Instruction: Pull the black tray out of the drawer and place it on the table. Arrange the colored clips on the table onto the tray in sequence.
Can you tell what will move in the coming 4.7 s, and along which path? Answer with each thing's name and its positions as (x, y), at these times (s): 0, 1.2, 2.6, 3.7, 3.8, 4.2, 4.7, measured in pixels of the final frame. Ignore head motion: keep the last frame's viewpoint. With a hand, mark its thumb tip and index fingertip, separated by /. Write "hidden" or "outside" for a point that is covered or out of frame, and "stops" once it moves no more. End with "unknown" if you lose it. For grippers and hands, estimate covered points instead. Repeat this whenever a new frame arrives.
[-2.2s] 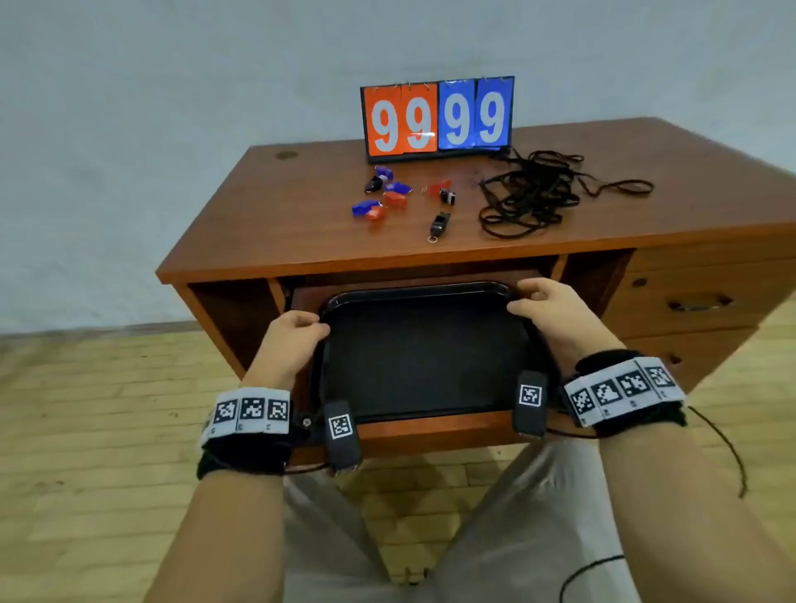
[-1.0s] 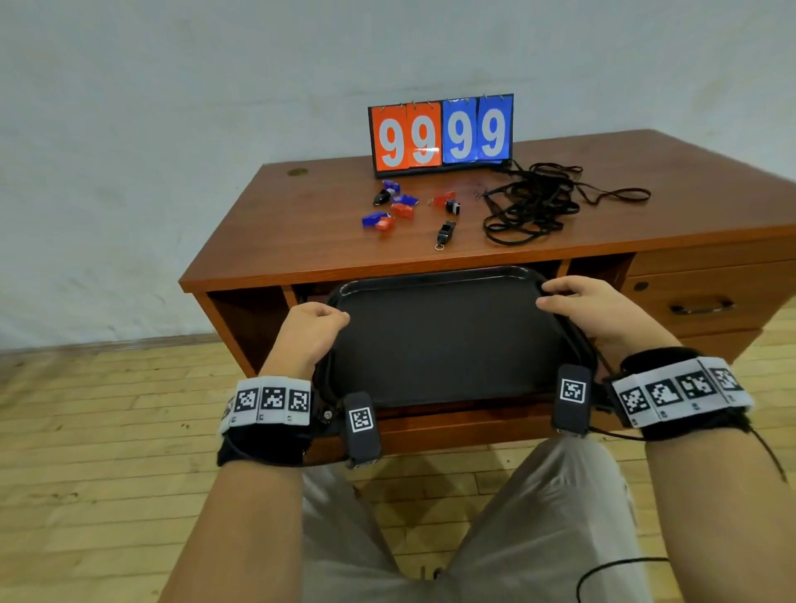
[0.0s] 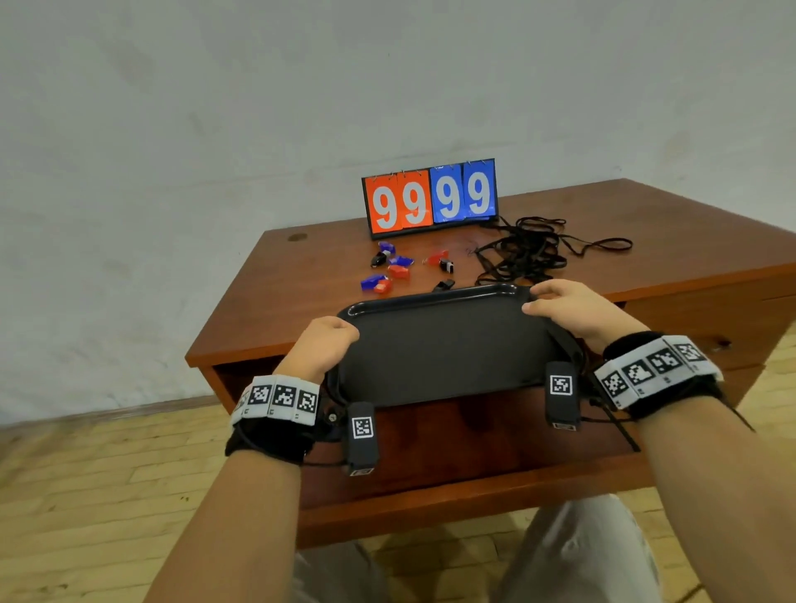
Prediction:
black tray: (442, 344) (424, 279) (399, 274) stops
blue whistle clip: (372, 282) (372, 282) hidden hidden hidden (372, 261) (360, 244)
left hand: (356, 329)/(361, 332) (369, 275)/(361, 281) (373, 241)/(374, 242) (364, 243)/(371, 248) (363, 242)/(371, 248) (362, 245)/(368, 241) (368, 233)/(366, 230)
right hand: (520, 306)/(528, 290) (470, 266)/(478, 253) (408, 242)/(408, 229) (390, 250)/(386, 245) (390, 249)/(386, 245) (393, 245)/(389, 240) (392, 239)/(387, 227)

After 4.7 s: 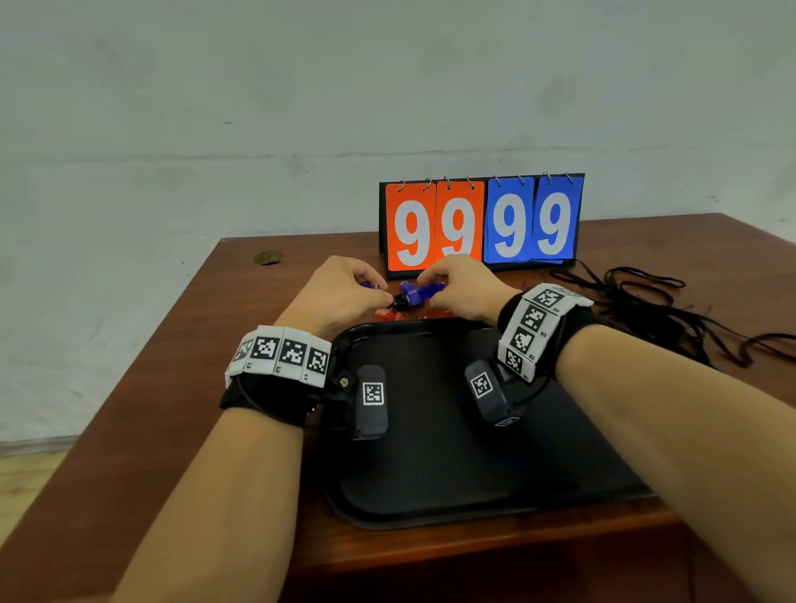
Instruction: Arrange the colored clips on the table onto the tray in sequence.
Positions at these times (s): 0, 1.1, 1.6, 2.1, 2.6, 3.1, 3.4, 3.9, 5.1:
blue whistle clip: (368, 286) (396, 313) (387, 343) (384, 350) (380, 348) (375, 346) (377, 348) (376, 349) hidden
blue whistle clip: (428, 291) (412, 294) (416, 317) (418, 342) (411, 343) (402, 347) (391, 348) (387, 349) hidden
left hand: (393, 295)/(390, 288) (391, 324)/(404, 309) (388, 340)/(396, 330) (371, 345)/(396, 340) (387, 360)/(389, 343) (377, 366)/(384, 340) (378, 363)/(381, 337) (379, 363)/(377, 341) (417, 293)/(417, 287)
right hand: (429, 300)/(420, 275) (418, 301)/(409, 285) (423, 321)/(416, 313) (428, 345)/(407, 338) (407, 352)/(394, 336) (408, 361)/(391, 338) (397, 358)/(387, 338) (394, 359)/(386, 346) (481, 288)/(471, 279)

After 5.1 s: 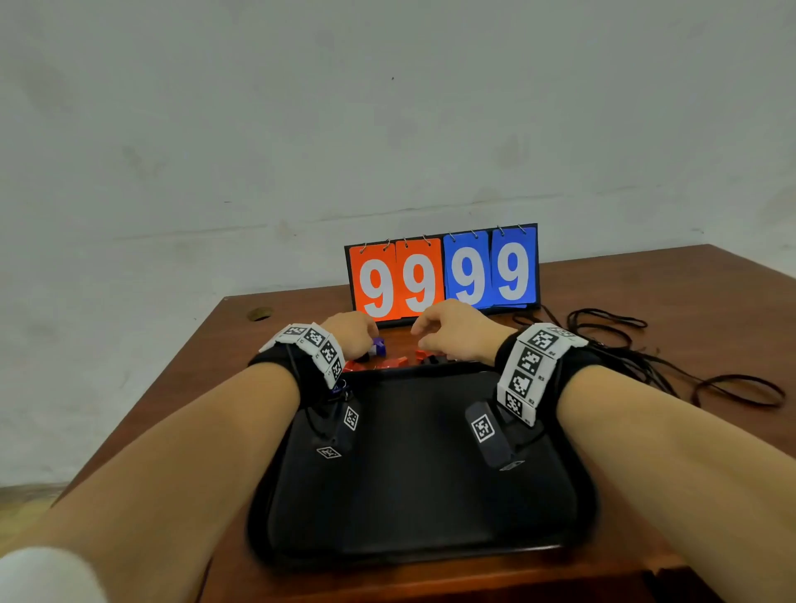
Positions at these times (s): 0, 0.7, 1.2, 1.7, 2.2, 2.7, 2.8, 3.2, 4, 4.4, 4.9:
blue whistle clip: (378, 347) (345, 346) (317, 345) (312, 356) (324, 358) (360, 362) (363, 366) (364, 365) (371, 380) (370, 397) (357, 399)
red whistle clip: (396, 362) (396, 362) (396, 362) (383, 361) (392, 336) (419, 367) (419, 371) (409, 373) (387, 376) (384, 391) (374, 391)
left hand: (371, 345)/(375, 338) (372, 337)/(388, 332) (314, 353)/(320, 351) (306, 363)/(320, 354) (318, 375)/(336, 350) (364, 361)/(365, 360) (372, 370)/(368, 369) (374, 376)/(367, 364) (374, 393)/(365, 375) (372, 404)/(361, 388) (340, 411)/(340, 384)
right hand: (419, 341)/(413, 332) (429, 355)/(424, 344) (394, 353)/(385, 342) (385, 368)/(376, 355) (387, 346)/(380, 328) (404, 354)/(402, 347) (402, 360)/(399, 352) (391, 359)/(390, 357) (378, 394)/(375, 370) (378, 414)/(372, 389) (358, 416)/(356, 384)

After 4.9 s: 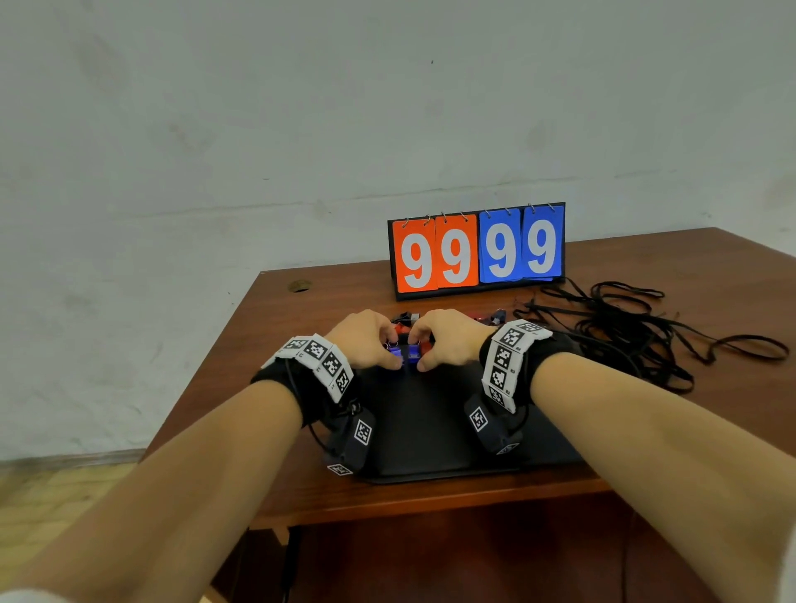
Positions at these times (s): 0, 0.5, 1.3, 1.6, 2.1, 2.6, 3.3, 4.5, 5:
red whistle clip: (402, 329) (402, 329) (402, 329) (407, 329) (408, 328) (409, 326) (413, 313) (436, 316) (436, 315)
red whistle clip: hidden hidden hidden (466, 318) (466, 318) (466, 318) hidden (492, 302) (467, 314)
left hand: (401, 363)/(396, 341) (393, 365)/(395, 348) (382, 325)/(391, 325) (403, 315)/(406, 320) (404, 321)/(410, 324) (403, 329)/(407, 319) (403, 311)/(411, 300) (444, 319)/(436, 316) (439, 322)/(434, 316)
right hand: (417, 367)/(410, 342) (411, 365)/(404, 348) (449, 326)/(443, 314) (471, 306)/(461, 305) (485, 305)/(466, 304) (496, 297)/(480, 294) (467, 311)/(459, 317) (488, 311)/(491, 289) (467, 299)/(470, 297)

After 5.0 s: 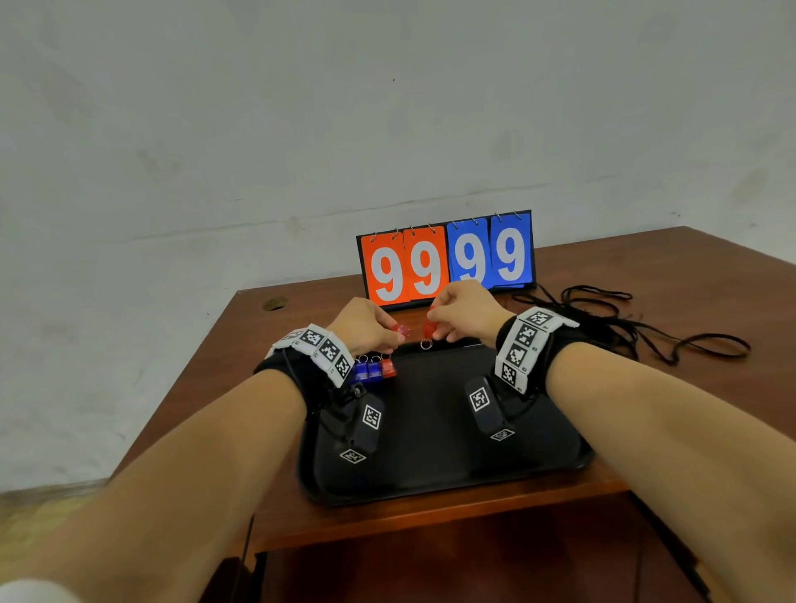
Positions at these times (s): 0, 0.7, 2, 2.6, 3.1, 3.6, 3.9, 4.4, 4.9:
red whistle clip: (400, 329) (407, 343) (404, 367) (399, 367) stops
red whistle clip: (430, 327) (417, 340) (415, 363) stops
left hand: (403, 336)/(399, 330) (410, 355)/(401, 349) (374, 355)/(377, 346) (376, 381)/(384, 358) (384, 378)/(384, 360) (384, 351)/(386, 342) (384, 338)/(391, 335) (388, 330)/(393, 325) (406, 332)/(405, 317)
right hand: (430, 312)/(433, 310) (419, 343)/(418, 334) (411, 374)/(405, 353) (402, 374)/(398, 355) (399, 376)/(396, 357) (410, 347)/(410, 336) (441, 310)/(427, 313) (449, 302)/(435, 305) (480, 285)/(461, 284)

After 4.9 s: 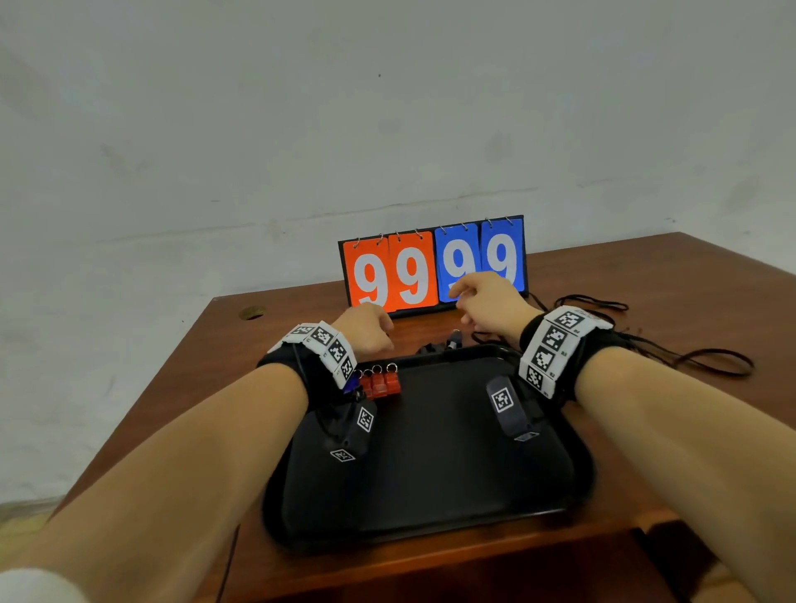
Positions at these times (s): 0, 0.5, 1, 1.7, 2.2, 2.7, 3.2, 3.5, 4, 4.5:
black whistle clip: hidden (411, 329) (400, 338) (410, 350) (416, 366) (417, 372) (418, 373) (414, 372) (407, 381) (407, 383)
black whistle clip: (454, 341) (452, 340) (459, 329) (456, 326) (435, 362) (434, 369) (434, 370) (429, 370) (417, 375) (418, 377)
left hand: (391, 347)/(390, 330) (414, 332)/(423, 330) (400, 340)/(412, 336) (410, 355)/(413, 336) (412, 376)/(418, 347) (414, 390)/(421, 350) (412, 394)/(421, 355) (410, 386)/(418, 352) (385, 392)/(386, 364) (377, 395)/(377, 370)
right hand: (469, 297)/(450, 295) (464, 339)/(441, 337) (459, 338)/(448, 323) (443, 339)/(446, 323) (428, 373)/(430, 356) (426, 390)/(426, 373) (430, 391)/(426, 373) (429, 388)/(423, 368) (414, 391)/(409, 367) (414, 391)/(405, 373)

